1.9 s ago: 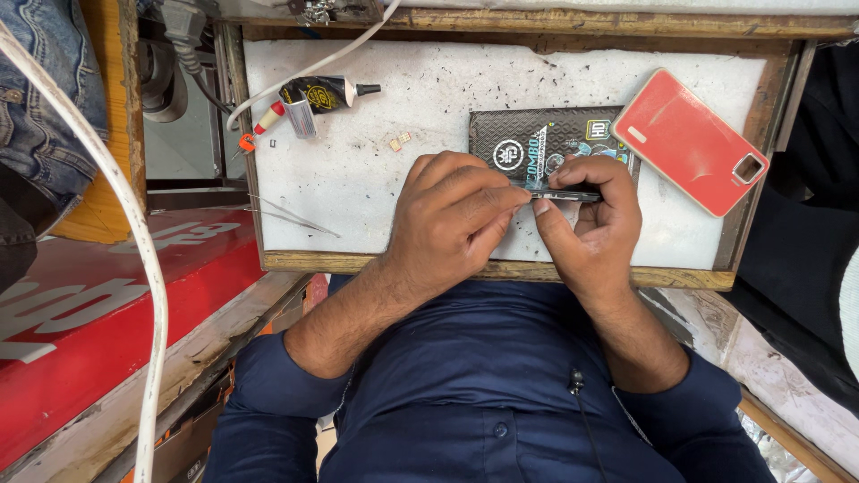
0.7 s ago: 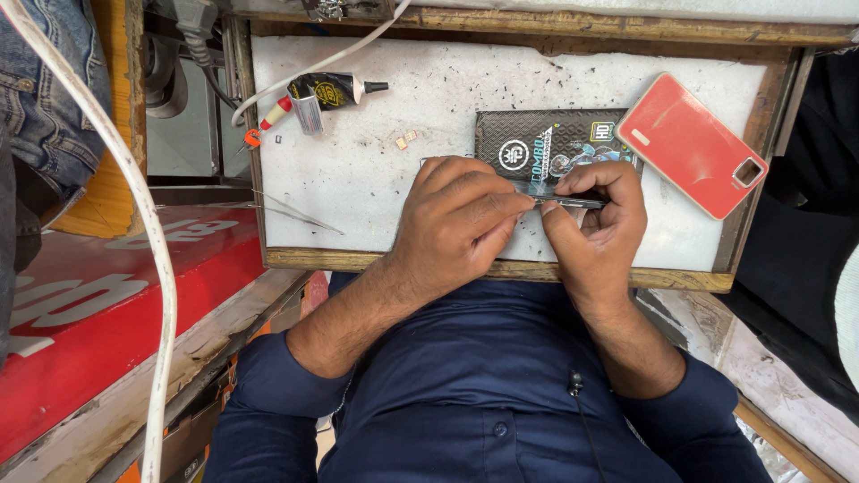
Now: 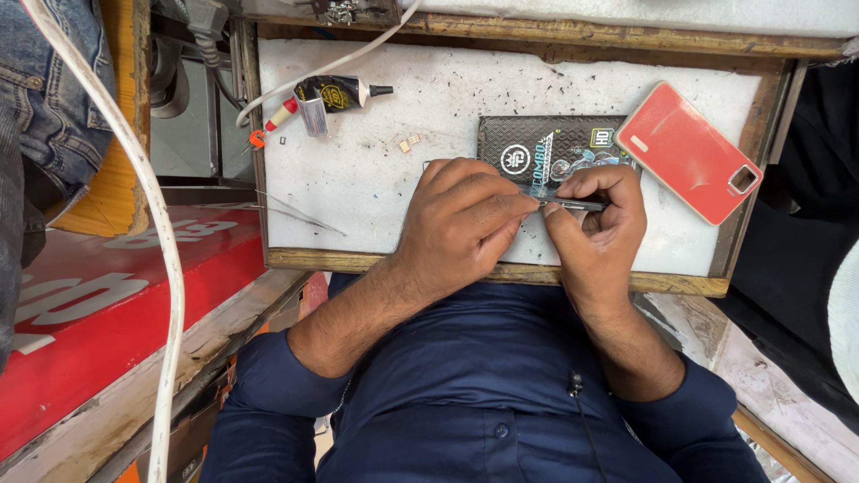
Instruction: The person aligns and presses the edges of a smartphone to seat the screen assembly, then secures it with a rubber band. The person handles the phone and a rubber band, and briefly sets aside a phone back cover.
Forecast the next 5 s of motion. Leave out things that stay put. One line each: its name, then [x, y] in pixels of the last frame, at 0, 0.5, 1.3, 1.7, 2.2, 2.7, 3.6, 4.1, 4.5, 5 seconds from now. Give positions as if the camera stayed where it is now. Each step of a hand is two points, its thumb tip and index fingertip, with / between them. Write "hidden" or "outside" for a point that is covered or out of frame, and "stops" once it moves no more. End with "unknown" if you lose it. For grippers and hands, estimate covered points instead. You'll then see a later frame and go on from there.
black smartphone without back cover: [546, 200] [544, 198] [544, 198] [542, 196] [514, 193] [511, 193] [530, 218] [517, 218] [494, 193] [478, 186]
small thin metal blade: hidden hidden hidden hidden [453, 130] [419, 115] stops
left hand: [520, 216]/[530, 204] [517, 218]/[527, 205] [515, 217]/[526, 202] [516, 212]/[525, 198] [445, 140]/[447, 122] [484, 209]/[492, 176] [480, 231]/[524, 203] [487, 262]/[545, 185] [490, 237]/[506, 156] [476, 228]/[487, 147]
right hand: [551, 206]/[580, 190] [550, 205]/[579, 190] [549, 205]/[576, 187] [553, 205]/[578, 182] [544, 211]/[559, 188] [540, 204]/[551, 187] [552, 206]/[535, 161] [541, 205]/[534, 145] [645, 198]/[687, 129] [677, 208]/[715, 150]

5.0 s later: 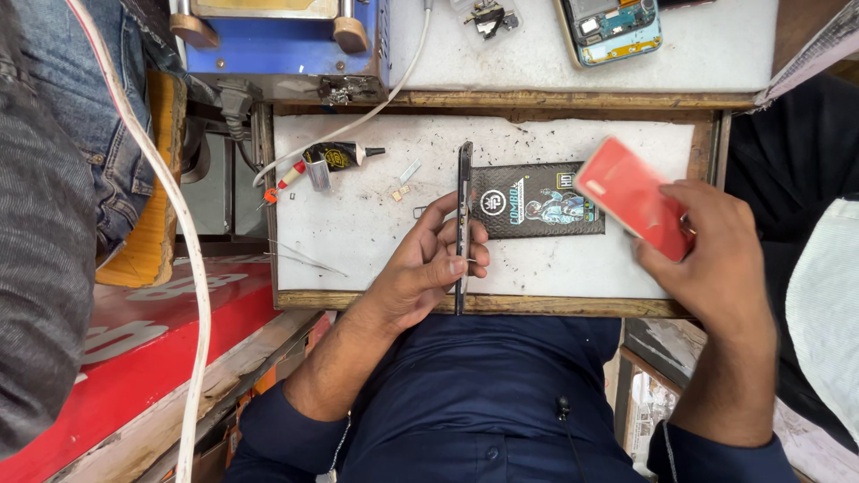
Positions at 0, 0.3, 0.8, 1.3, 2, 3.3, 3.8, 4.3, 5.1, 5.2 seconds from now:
black smartphone without back cover: [463, 228] [465, 227] [470, 227] [494, 212] [478, 213] [471, 228] [492, 234] [498, 231] stops
red phone back cover with cream inside: [636, 200] [646, 188] [589, 213] [547, 179] [612, 181] [619, 170] stops
left hand: [462, 265]/[471, 195] [466, 265]/[471, 194] [468, 268]/[475, 194] [496, 247]/[497, 183] [474, 245]/[464, 182] [464, 260]/[465, 212] [490, 274]/[485, 212] [504, 281]/[490, 216] stops
right hand: [646, 242]/[670, 190] [676, 228]/[677, 200] [624, 206]/[630, 158] [575, 173]/[586, 142] [650, 183]/[679, 147] [597, 229]/[590, 211] [513, 239]/[510, 230] [522, 238]/[521, 234] [526, 239]/[526, 237] [528, 241]/[527, 237]

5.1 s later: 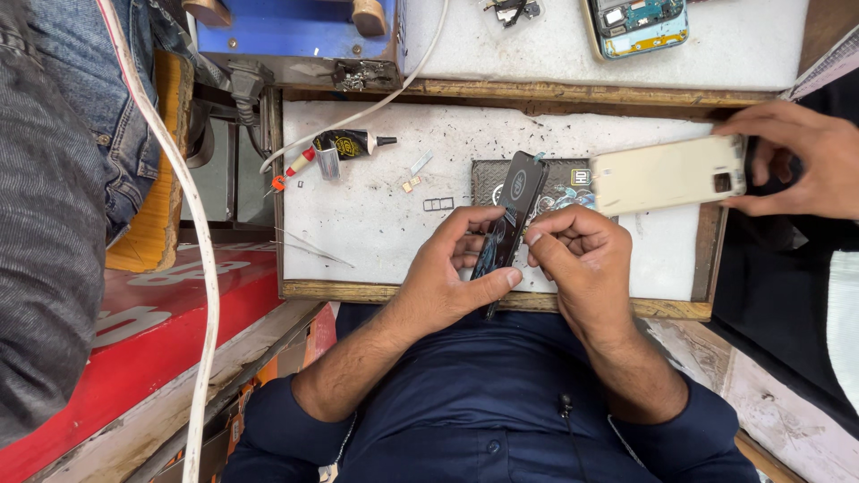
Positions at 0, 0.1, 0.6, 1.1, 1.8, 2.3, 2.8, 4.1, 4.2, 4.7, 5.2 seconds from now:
black smartphone without back cover: [509, 228] [509, 229] [510, 231] [512, 238] [510, 235] [513, 236] [516, 243] [507, 258] [506, 258] [504, 263] [502, 267]
left hand: [514, 280]/[503, 215] [515, 281]/[502, 216] [516, 281]/[505, 218] [512, 281]/[506, 224] [523, 283]/[501, 218] [522, 284]/[507, 221] [514, 283]/[510, 225] [502, 250]/[502, 246] stops
right hand: [534, 236]/[534, 234] [536, 238]/[535, 234] [539, 238]/[536, 233] [537, 239]/[534, 234] [539, 238]/[537, 236] [540, 239]/[538, 237] [549, 239]/[567, 192] [527, 245]/[527, 197] [525, 246]/[527, 198] [524, 249]/[526, 206] [523, 250]/[526, 209]

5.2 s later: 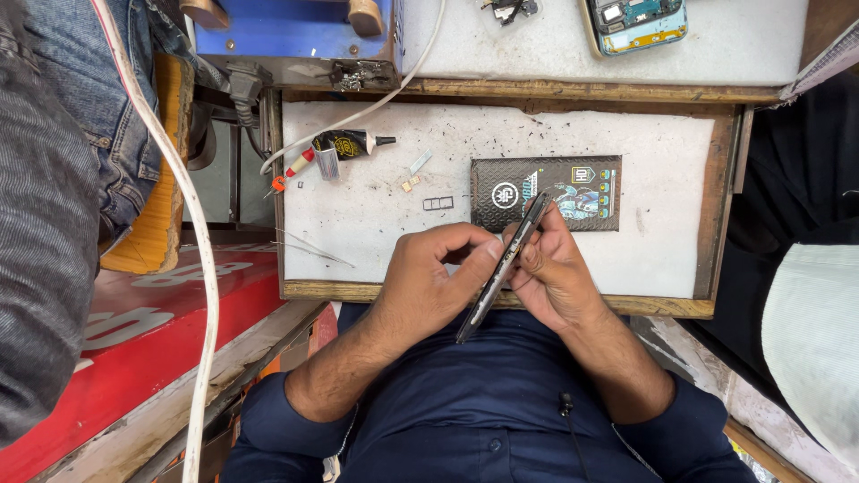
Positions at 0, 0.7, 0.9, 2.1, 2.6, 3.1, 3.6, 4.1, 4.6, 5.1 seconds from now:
black smartphone without back cover: [503, 266] [515, 241] [519, 242] [513, 224] [508, 221] [507, 223] [512, 222] [507, 228] [502, 230] [498, 232]
left hand: [497, 250]/[503, 248] [505, 255]/[499, 248] [506, 257]/[500, 250] [485, 237]/[491, 215] [493, 230]/[497, 208] [494, 231]/[498, 210] [501, 232]/[503, 208] [359, 173]/[358, 157] [422, 169]/[414, 154] [449, 211]/[464, 185]
right hand: [525, 248]/[528, 207] [524, 244]/[533, 202] [527, 250]/[533, 213] [532, 239]/[560, 194] [517, 230]/[531, 210] [519, 231]/[526, 221] [526, 233]/[538, 206] [534, 236]/[537, 221] [530, 239]/[535, 224] [523, 241]/[526, 226]

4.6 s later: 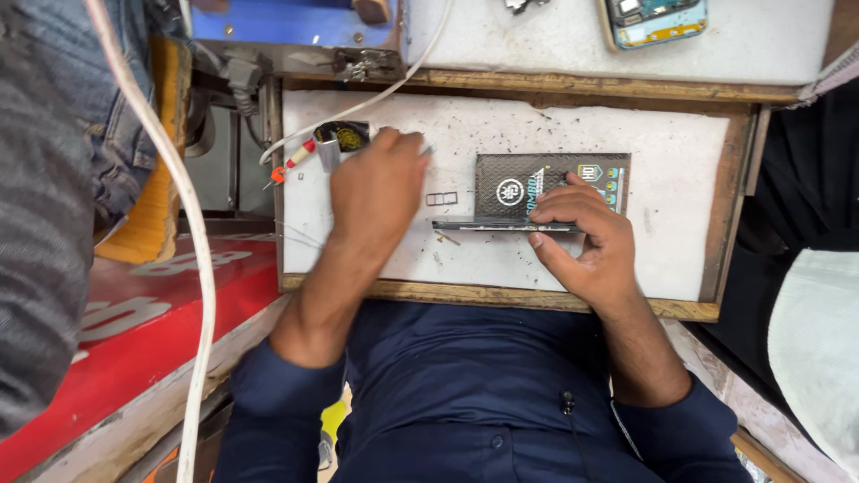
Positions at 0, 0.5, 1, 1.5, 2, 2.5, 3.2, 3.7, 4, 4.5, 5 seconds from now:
black smartphone without back cover: [505, 225] [500, 227] [524, 227] [525, 230] [526, 229] [502, 223] [494, 226] stops
left hand: [425, 162]/[417, 146] [452, 206]/[469, 180] [495, 240]/[509, 222] [498, 245]/[513, 226] [498, 244]/[515, 228] [502, 244]/[504, 232] [507, 248]/[507, 243] stops
right hand: [532, 235]/[539, 220] [526, 237]/[529, 222] [528, 232]/[530, 225] [534, 237]/[533, 228] [527, 239]/[529, 228] stops

